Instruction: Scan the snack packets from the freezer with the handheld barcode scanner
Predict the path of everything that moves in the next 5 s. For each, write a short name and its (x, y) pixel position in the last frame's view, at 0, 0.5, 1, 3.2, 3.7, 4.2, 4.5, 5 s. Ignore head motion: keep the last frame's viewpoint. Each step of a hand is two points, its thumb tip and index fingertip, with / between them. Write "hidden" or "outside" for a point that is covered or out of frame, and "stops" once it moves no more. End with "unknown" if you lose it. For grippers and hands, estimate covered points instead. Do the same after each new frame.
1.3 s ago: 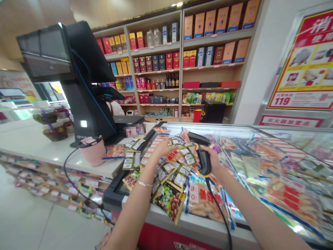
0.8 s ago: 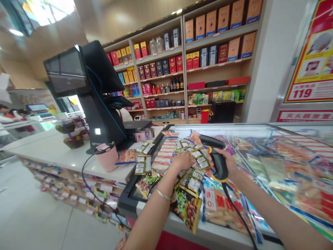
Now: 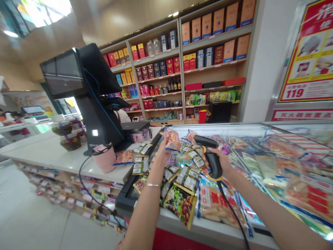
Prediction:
black and yellow barcode scanner: (212, 157) (211, 160) (211, 162) hidden hidden hidden (264, 132) (206, 151)
orange snack packet with blue edges: (172, 140) (171, 140) (166, 139) hidden hidden hidden hidden hidden
left hand: (166, 134)/(174, 136) (164, 135)/(171, 135) (158, 136)/(159, 132) outside outside (246, 140)/(232, 117) (181, 137)/(176, 124) (178, 152)/(178, 145)
right hand: (208, 149)/(205, 153) (207, 152)/(203, 155) (205, 153)/(205, 161) unknown

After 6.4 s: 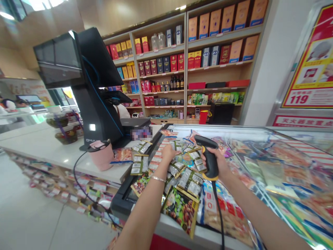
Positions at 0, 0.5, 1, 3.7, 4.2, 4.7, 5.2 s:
black and yellow barcode scanner: (210, 156) (209, 158) (209, 158) hidden hidden outside (213, 156)
small olive-green snack packet: (174, 146) (177, 136) (177, 136) hidden hidden hidden hidden
left hand: (179, 152)/(172, 148) (179, 140)/(175, 142) (179, 141)/(174, 142) outside/(306, 177) outside/(305, 180) (228, 137)/(216, 125) unknown

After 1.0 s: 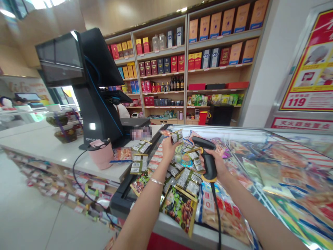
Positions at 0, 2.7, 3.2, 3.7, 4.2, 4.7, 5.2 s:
black and yellow barcode scanner: (208, 158) hidden hidden outside (211, 156) (210, 159) (210, 159)
left hand: (179, 141)/(174, 142) outside/(302, 177) (329, 204)/(300, 180) (226, 137)/(215, 125) unknown

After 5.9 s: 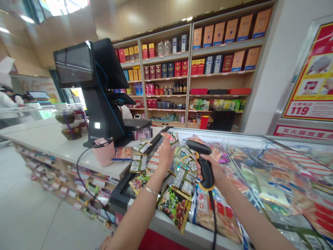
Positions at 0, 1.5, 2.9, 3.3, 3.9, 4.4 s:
black and yellow barcode scanner: (204, 164) (290, 157) hidden hidden outside (222, 148)
small olive-green snack packet: (174, 140) (199, 144) hidden hidden hidden hidden
left hand: (174, 147)/(170, 136) (200, 152)/(193, 137) outside/(310, 212) outside/(310, 212) (203, 148)/(202, 138) (186, 149)/(181, 145)
right hand: (200, 155)/(197, 159) (295, 155)/(287, 149) unknown

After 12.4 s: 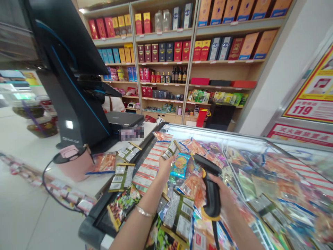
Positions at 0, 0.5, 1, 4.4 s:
black and yellow barcode scanner: (211, 186) (210, 188) (210, 188) outside
left hand: (176, 156)/(172, 151) (177, 158)/(171, 146) (177, 160)/(172, 146) (206, 164)/(203, 150)
right hand: (207, 174)/(205, 184) (206, 177)/(202, 186) (206, 177)/(202, 182) outside

